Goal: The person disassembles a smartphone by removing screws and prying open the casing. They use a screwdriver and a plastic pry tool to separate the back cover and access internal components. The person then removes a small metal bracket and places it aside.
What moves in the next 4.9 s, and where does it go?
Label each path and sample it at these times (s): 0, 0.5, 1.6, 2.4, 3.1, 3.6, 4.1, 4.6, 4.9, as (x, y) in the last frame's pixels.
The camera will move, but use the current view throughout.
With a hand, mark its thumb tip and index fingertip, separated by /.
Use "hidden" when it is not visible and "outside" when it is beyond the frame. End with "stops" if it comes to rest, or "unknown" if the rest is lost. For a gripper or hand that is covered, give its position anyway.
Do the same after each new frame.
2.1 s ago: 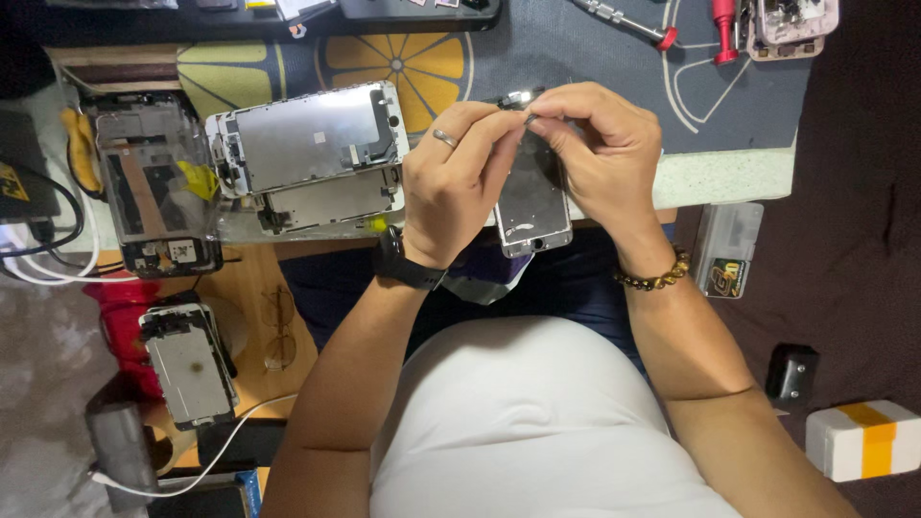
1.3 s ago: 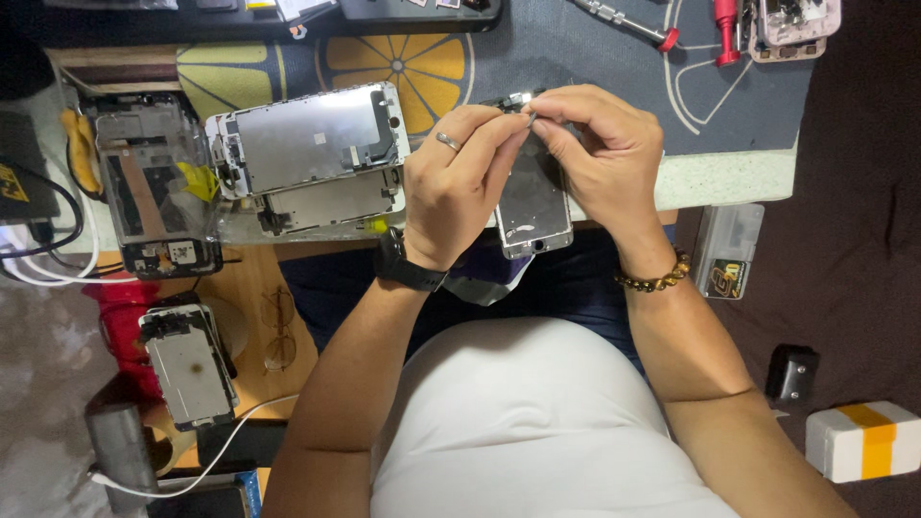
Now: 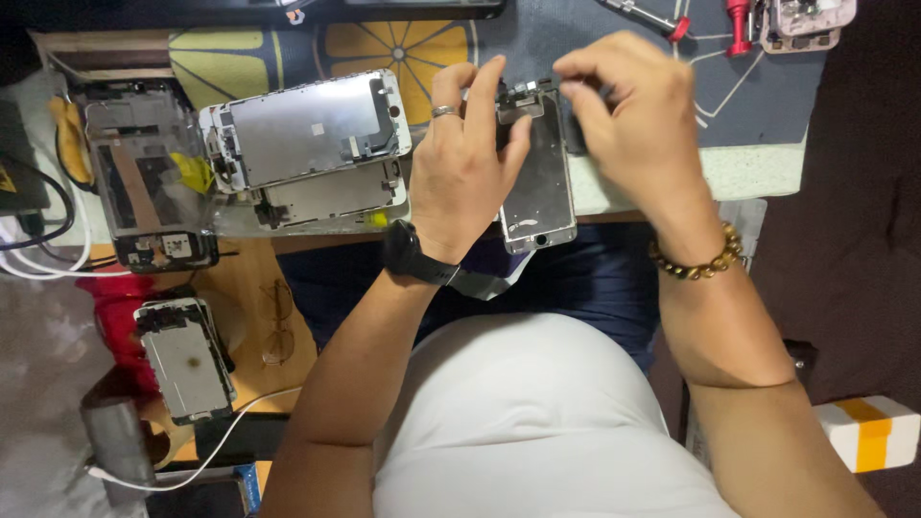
light blue curved tweezers: hidden (647, 134) (647, 134) (647, 134) (558, 116) (542, 117) stops
small black flex cable assembly: (521, 91) (513, 100) hidden hidden (499, 92) stops
left hand: (521, 119)/(495, 62) (523, 113)/(496, 71) (496, 97)/(493, 82) (485, 107)/(497, 89) (494, 103)/(486, 70) (485, 108)/(486, 68) (483, 104)/(482, 70) stops
right hand: (575, 83)/(565, 68) (541, 107)/(531, 84) (511, 107)/(516, 91) (589, 54)/(579, 49) (570, 128)/(574, 115) (545, 128)/(556, 118) (533, 140)/(543, 121) (540, 134)/(547, 119) (543, 132)/(549, 114)

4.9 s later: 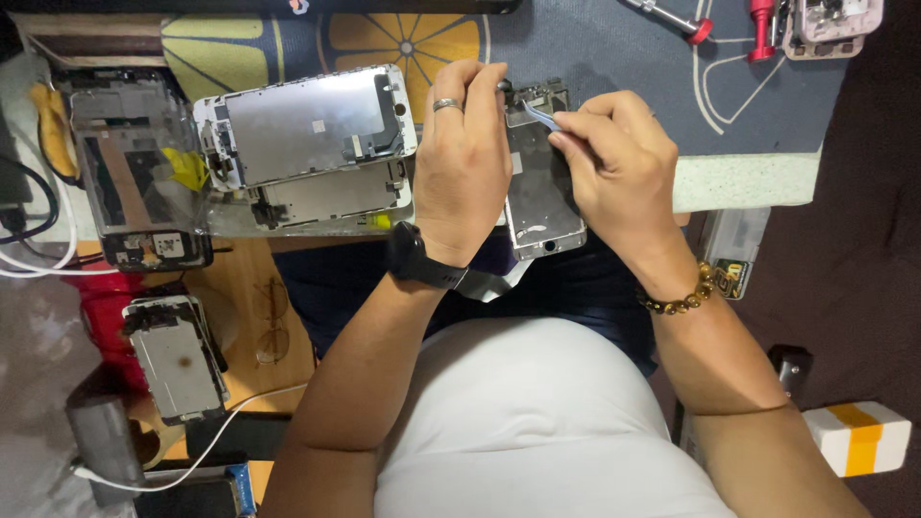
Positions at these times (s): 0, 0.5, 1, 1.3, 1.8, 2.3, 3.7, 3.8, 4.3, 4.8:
light blue curved tweezers: (548, 119) (554, 112) (553, 112) (552, 118) (557, 112) (555, 111) (637, 91) stops
left hand: (496, 97)/(496, 65) (511, 111)/(498, 66) (503, 102)/(503, 60) (531, 100)/(523, 78) (502, 94)/(499, 77) (500, 95)/(494, 83) (496, 97)/(493, 64) (495, 97)/(493, 65) (508, 104)/(486, 49) (507, 104)/(486, 52)
right hand: (554, 132)/(561, 115) (561, 122)/(564, 104) (559, 120)/(559, 103) (558, 123)/(557, 106) (560, 119)/(560, 102) (559, 116)/(562, 103) (529, 103)/(536, 58) (521, 98)/(522, 66) (534, 81)/(536, 78) (543, 80)/(544, 78)

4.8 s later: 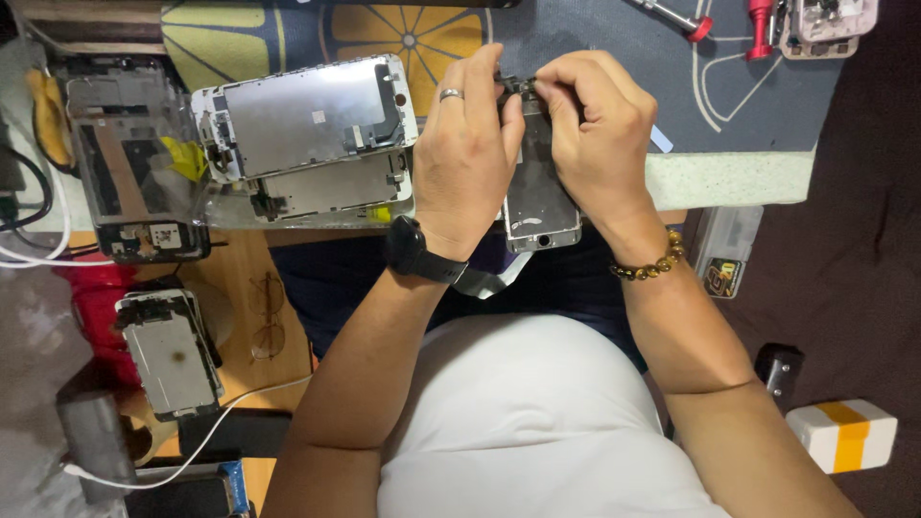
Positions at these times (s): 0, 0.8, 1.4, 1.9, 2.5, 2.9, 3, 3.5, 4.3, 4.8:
phone display assembly with dark metal backplate: (540, 170) (550, 164) (560, 166) (557, 175) stops
small black flex cable assembly: (518, 88) (598, 99) (579, 114) (573, 115) (566, 112) (566, 115) (568, 118) (580, 141) (578, 135) (571, 134)
left hand: (514, 99)/(494, 46) (533, 109)/(531, 83) (544, 112)/(546, 87) (562, 117)/(551, 106) (552, 113)/(547, 106) (552, 117)/(547, 112) (554, 118)/(547, 113) (570, 154)/(567, 141) (564, 137)/(564, 123) (571, 151)/(566, 126)
right hand: (550, 76)/(552, 73) (609, 101)/(610, 85) (594, 113)/(598, 99) (605, 111)/(579, 103) (592, 119)/(578, 103) (590, 119)/(580, 102) (591, 120)/(584, 102) (593, 139)/(594, 129) (593, 138)/(604, 111) (585, 133)/(584, 123)

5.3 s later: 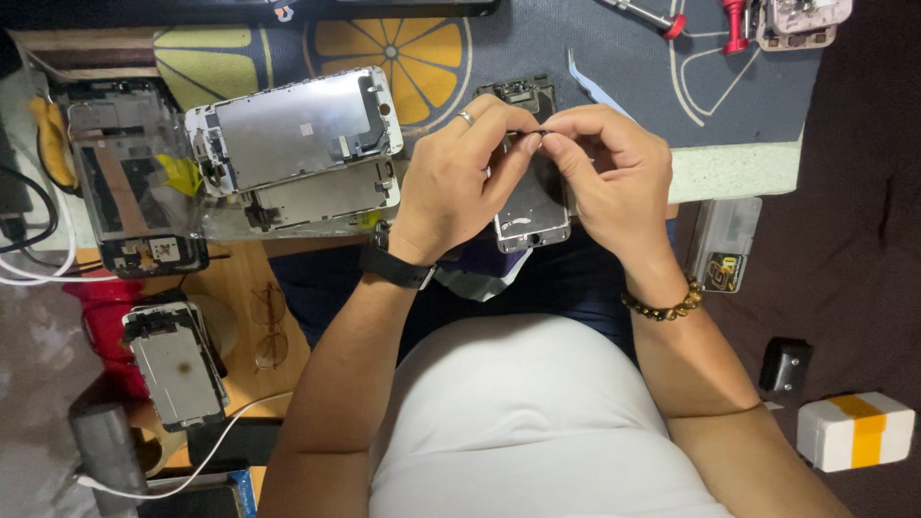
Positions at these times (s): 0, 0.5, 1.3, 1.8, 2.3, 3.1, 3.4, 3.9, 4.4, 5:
phone display assembly with dark metal backplate: (530, 178) (530, 178) (530, 178) (530, 178) (530, 178) (530, 178) (530, 178) (529, 145) (530, 165) (559, 129)
small black flex cable assembly: (541, 132) (533, 136) (521, 141) (518, 145) (525, 131) hidden hidden hidden hidden hidden
left hand: (537, 141)/(530, 126) (534, 142)/(528, 129) (538, 143)/(527, 139) (536, 147)/(530, 138) (537, 142)/(529, 124) (550, 147)/(533, 132) (545, 146)/(533, 134) (559, 182)/(540, 170) (522, 244)/(525, 178) (546, 218)/(492, 142)
right hand: (551, 137)/(550, 127) (546, 138)/(553, 130) (557, 85)/(565, 81) unknown

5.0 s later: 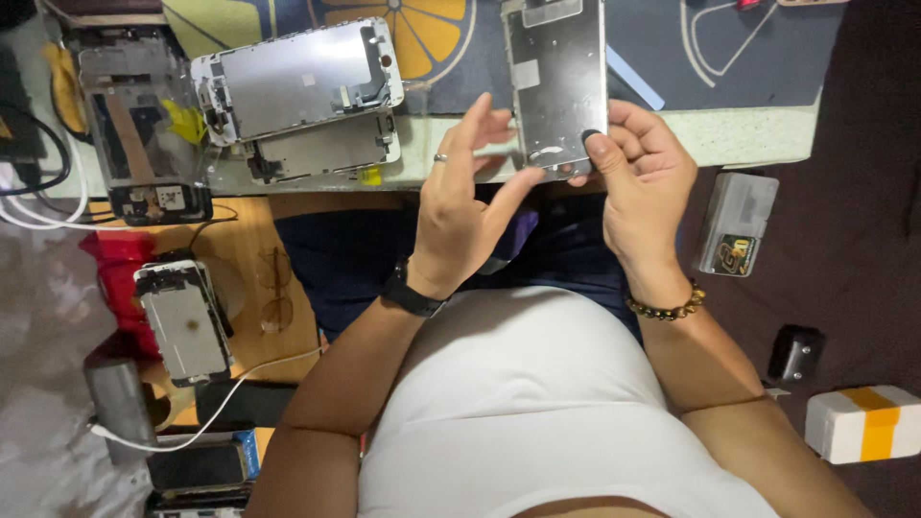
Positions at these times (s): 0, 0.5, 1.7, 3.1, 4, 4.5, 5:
phone display assembly with dark metal backplate: (557, 83) (533, 90) (520, 98) (555, 66) (557, 77) (551, 80) (538, 79)
red screwdriver: (748, 3) (748, 3) (748, 3) (748, 3) (748, 3) outside outside
left hand: (541, 175)/(485, 91) (506, 159)/(498, 108) (493, 151)/(499, 102) (516, 121)/(517, 68) (544, 77)/(524, 52) (540, 82)/(519, 54) (534, 76)/(509, 29)
right hand: (593, 138)/(598, 110) (572, 140)/(576, 123) (531, 191)/(548, 142) (635, 79)/(624, 61) (736, 25)/(745, 12) outside outside

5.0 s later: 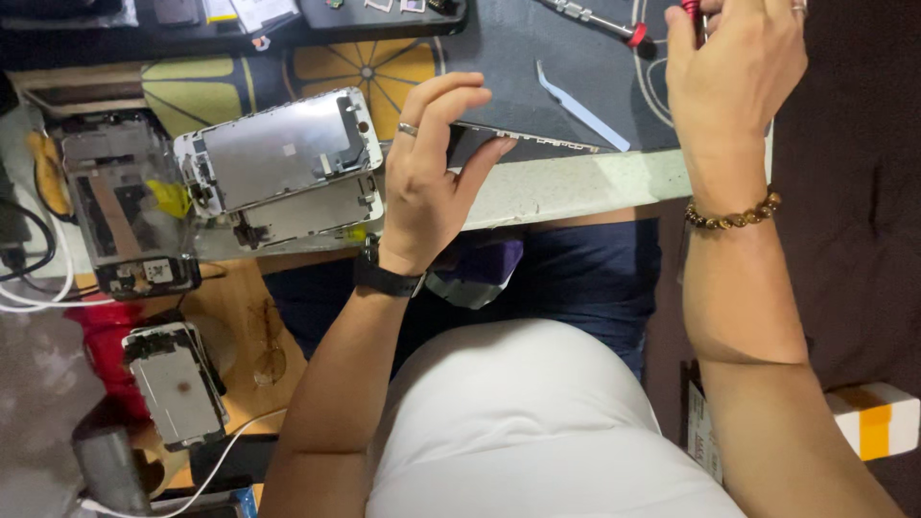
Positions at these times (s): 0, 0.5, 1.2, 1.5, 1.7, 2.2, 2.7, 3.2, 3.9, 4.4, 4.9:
phone display assembly with dark metal backplate: (511, 144) (514, 132) (505, 137) (504, 136) (504, 136) (497, 136) (497, 136) (529, 132) (519, 133) (504, 138) (502, 139)
red screwdriver: (691, 9) (754, 3) (588, 102) (583, 103) (580, 103) (641, 65) (700, 30) outside (700, 7) (643, 19) (643, 19)
silver screwdriver with red cap: (590, 19) (590, 19) (590, 19) (590, 19) (590, 19) (590, 19) (590, 19) (590, 19) (586, 23) (591, 118) (576, 128)
left hand: (507, 141)/(480, 106) (501, 137)/(489, 122) (500, 144)/(494, 130) stops
right hand: (685, 23)/(706, 23) (764, 36)/(787, 24) (553, 126)/(611, 56) (547, 132)/(596, 64) (541, 129)/(588, 63) (531, 150)/(526, 123) (532, 147)/(521, 120) (722, 7)/(724, 3) (628, 38)/(638, 25) (591, 112)/(632, 81) (560, 127)/(596, 91)

